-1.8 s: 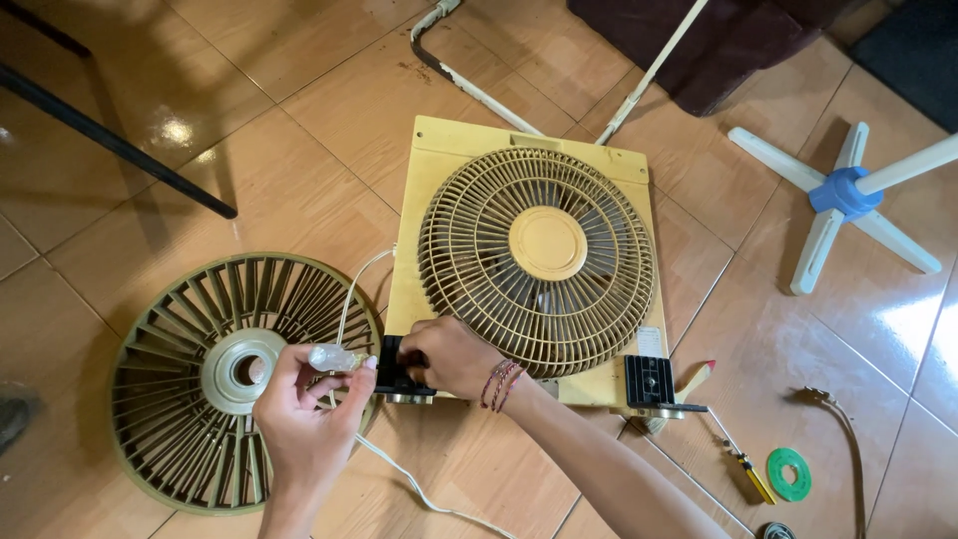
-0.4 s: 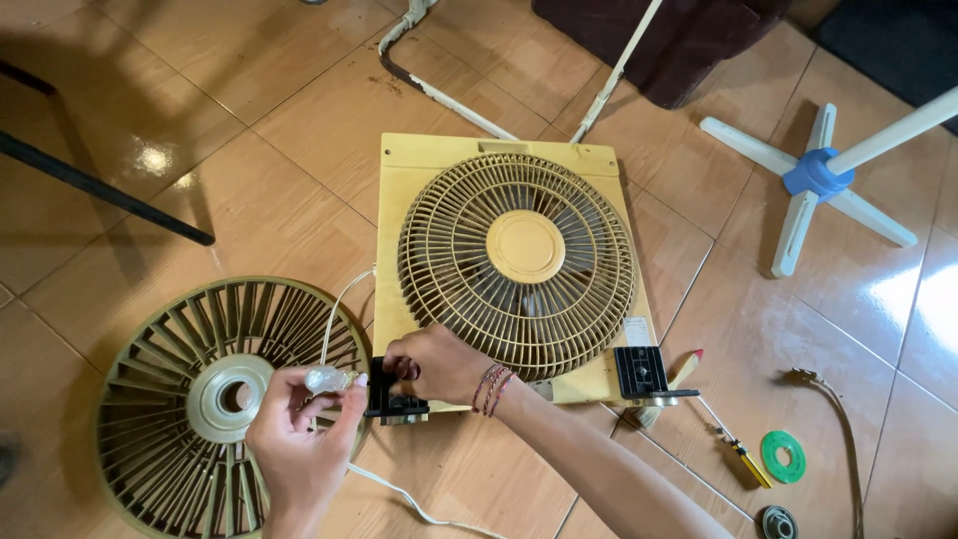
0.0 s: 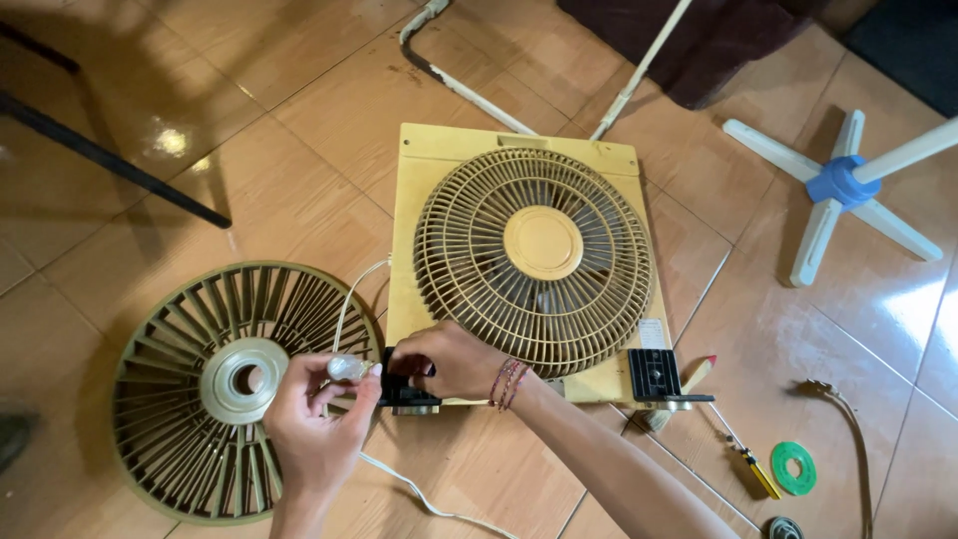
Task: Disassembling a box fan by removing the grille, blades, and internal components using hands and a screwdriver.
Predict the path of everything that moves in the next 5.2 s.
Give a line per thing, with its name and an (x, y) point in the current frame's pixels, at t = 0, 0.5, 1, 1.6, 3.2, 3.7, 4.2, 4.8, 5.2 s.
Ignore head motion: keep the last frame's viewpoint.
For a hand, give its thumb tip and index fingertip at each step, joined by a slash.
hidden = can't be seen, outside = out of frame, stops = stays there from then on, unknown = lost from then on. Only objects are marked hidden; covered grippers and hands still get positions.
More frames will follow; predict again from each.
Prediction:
clear-handled screwdriver with yellow neck: (350, 368) (350, 371) (351, 373) (355, 373) hidden hidden (363, 405) (435, 346) (431, 340)
right hand: (421, 383)/(395, 370) (425, 377)/(398, 375) (428, 378)/(398, 381) (420, 381)/(393, 378) (736, 442)/(754, 450) (754, 388)/(762, 394) (531, 393)/(528, 369) (432, 366)/(432, 332) (425, 356)/(429, 329)

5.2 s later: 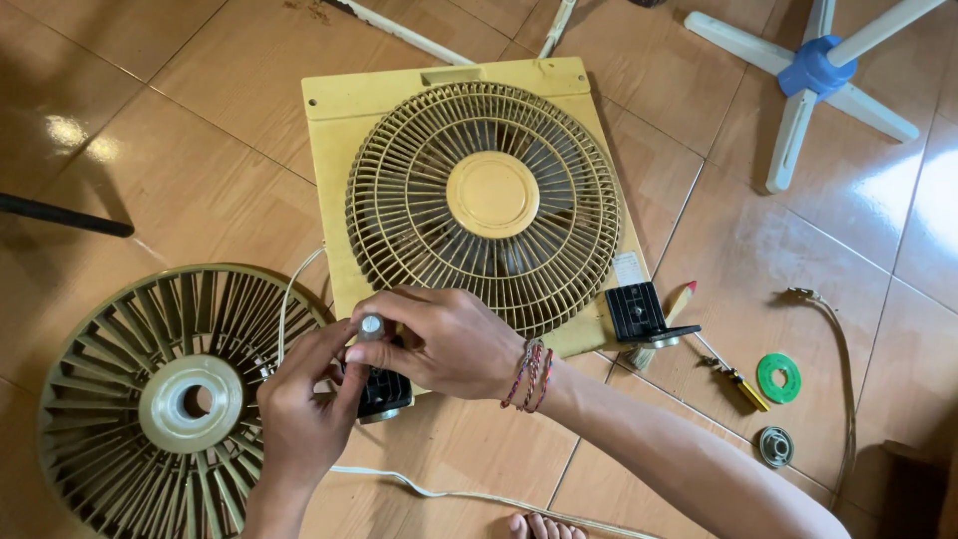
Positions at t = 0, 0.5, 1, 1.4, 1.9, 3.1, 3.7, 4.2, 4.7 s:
clear-handled screwdriver with yellow neck: (370, 329) (374, 330) (550, 335) (723, 319) (704, 324) (678, 319) stops
left hand: (364, 360)/(356, 322) (360, 361)/(359, 321) (511, 336)/(531, 322) (616, 360)/(642, 314) (581, 377)/(636, 331) (586, 383)/(624, 336) stops
right hand: (355, 355)/(359, 321) (357, 353)/(373, 323) (539, 355)/(540, 321) (722, 336)/(710, 302) (701, 338)/(705, 321) (691, 323)/(699, 318) (704, 328)/(707, 340) (695, 312)/(687, 306) (687, 334)/(694, 314)

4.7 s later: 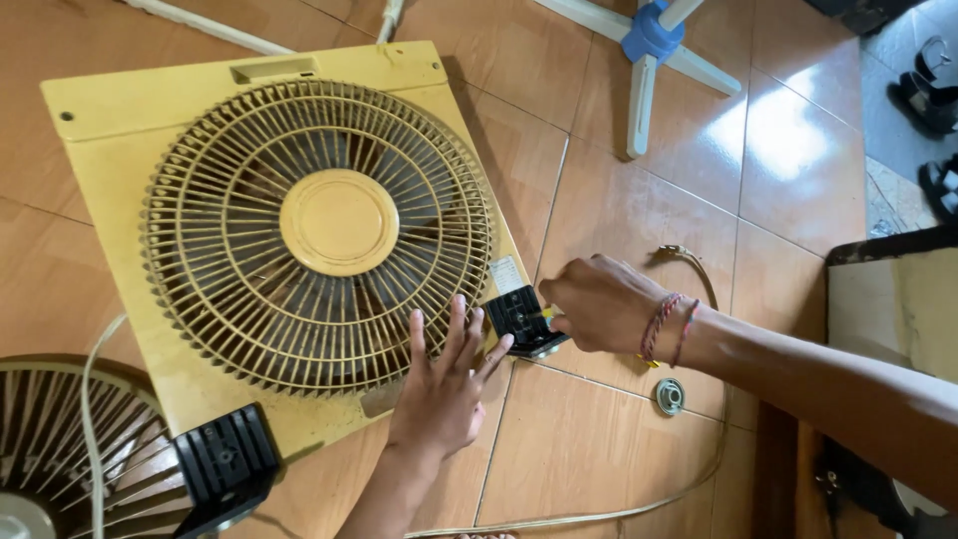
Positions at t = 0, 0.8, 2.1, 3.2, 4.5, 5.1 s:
left hand: (478, 398)/(505, 335) (474, 399)/(506, 335) (470, 405)/(502, 345) (473, 404)/(505, 342) (462, 402)/(500, 342) (459, 404)/(500, 347)
right hand: (560, 328)/(565, 307) (570, 321)/(583, 327) (543, 334)/(542, 311) (544, 349)/(559, 332) (578, 324)/(560, 336) (547, 344)/(542, 341)

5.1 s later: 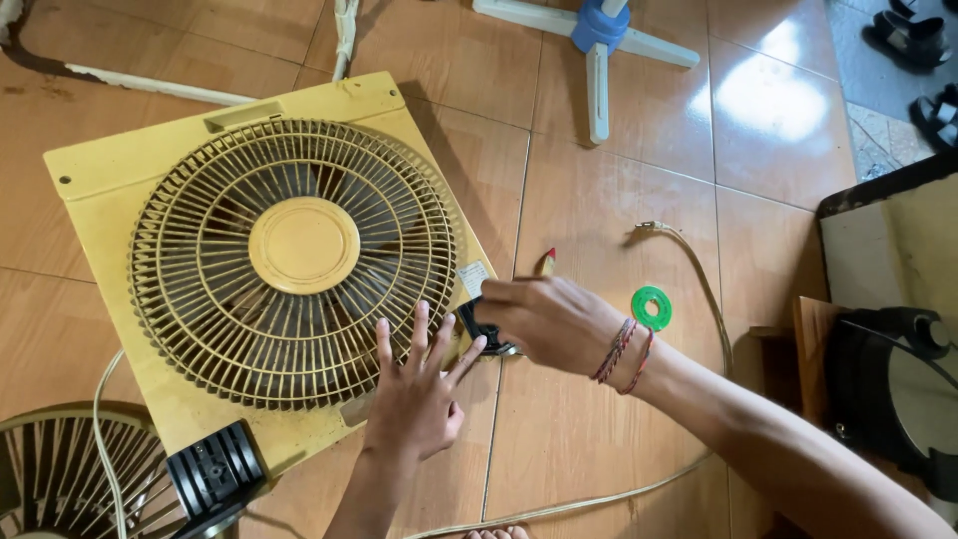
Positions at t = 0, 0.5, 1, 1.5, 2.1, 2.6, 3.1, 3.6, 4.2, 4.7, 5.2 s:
right hand: (508, 324)/(501, 322) (507, 315)/(505, 301) (490, 311)/(524, 282) (505, 314)/(506, 281) (530, 315)/(528, 302) (541, 301)/(528, 307) (516, 306)/(536, 302) (523, 320)/(536, 320) (529, 321)/(549, 321) (516, 334)/(517, 312) (525, 321)/(532, 321)

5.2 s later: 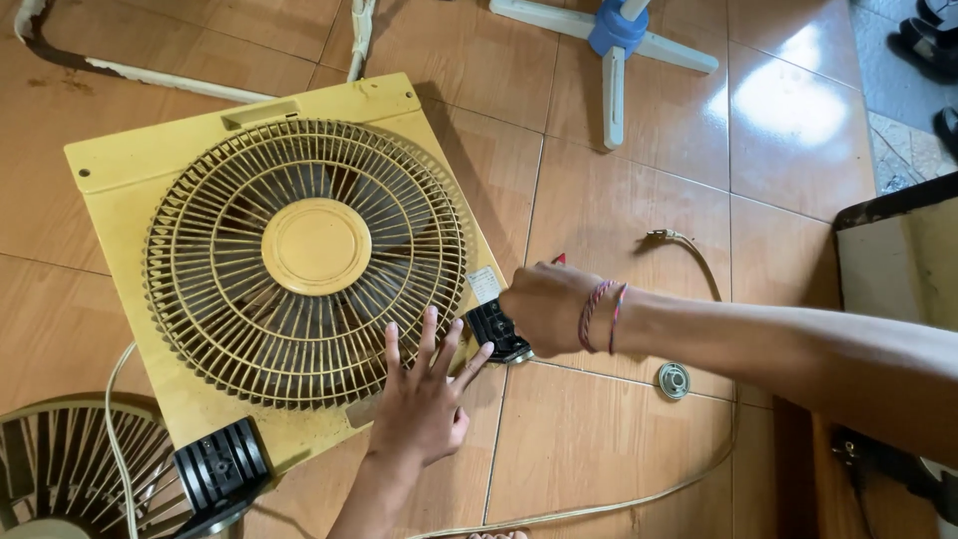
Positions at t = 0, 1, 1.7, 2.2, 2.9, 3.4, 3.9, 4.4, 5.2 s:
clear-handled screwdriver with yellow neck: hidden hidden (522, 321) (527, 324) (534, 321) (540, 318) (535, 320) (529, 320) (568, 311)
left hand: (453, 403)/(485, 343) (455, 406)/(487, 347) (461, 409)/(489, 344) (467, 414)/(491, 348) (470, 417)/(493, 348) (470, 413)/(496, 346) (468, 413)/(493, 346) (465, 415)/(492, 348) (460, 414)/(491, 348)
right hand: (537, 328)/(545, 329) (541, 336)/(556, 343) (543, 331)/(562, 325) (555, 337)/(548, 327) (552, 328)/(545, 325) (551, 327)/(545, 319) (549, 330)/(548, 318) (555, 328)/(538, 327) (542, 329)/(535, 318)

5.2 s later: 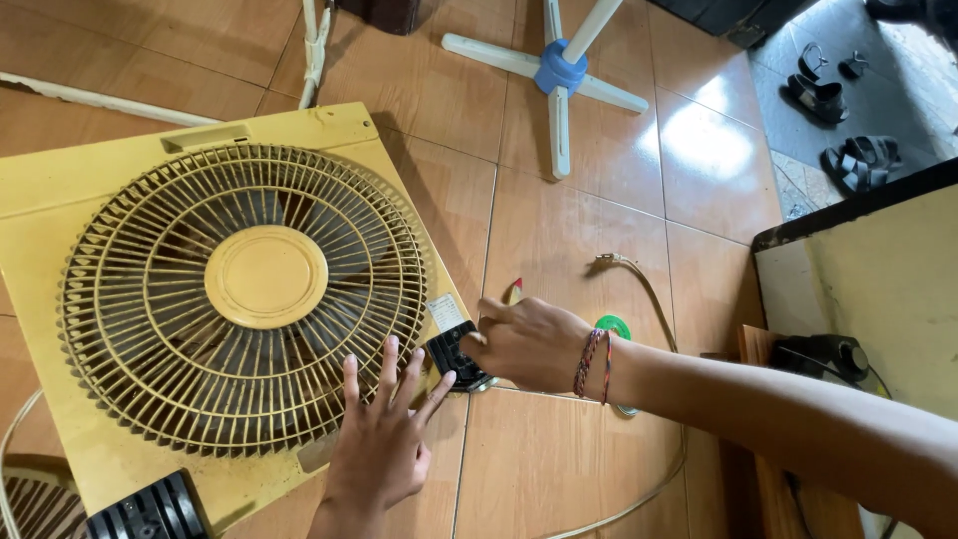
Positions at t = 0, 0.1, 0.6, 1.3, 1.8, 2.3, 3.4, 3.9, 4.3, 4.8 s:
clear-handled screwdriver with yellow neck: (521, 334) (526, 333) (545, 328) (525, 403) stops
right hand: (496, 353)/(490, 342) (495, 365)/(491, 359) (538, 339)/(545, 329) (508, 318)/(519, 323) (460, 352)/(480, 358) (456, 351)/(460, 353) (458, 354)/(462, 354) (459, 364)/(456, 350) (473, 353)/(457, 358) (466, 353)/(465, 355)

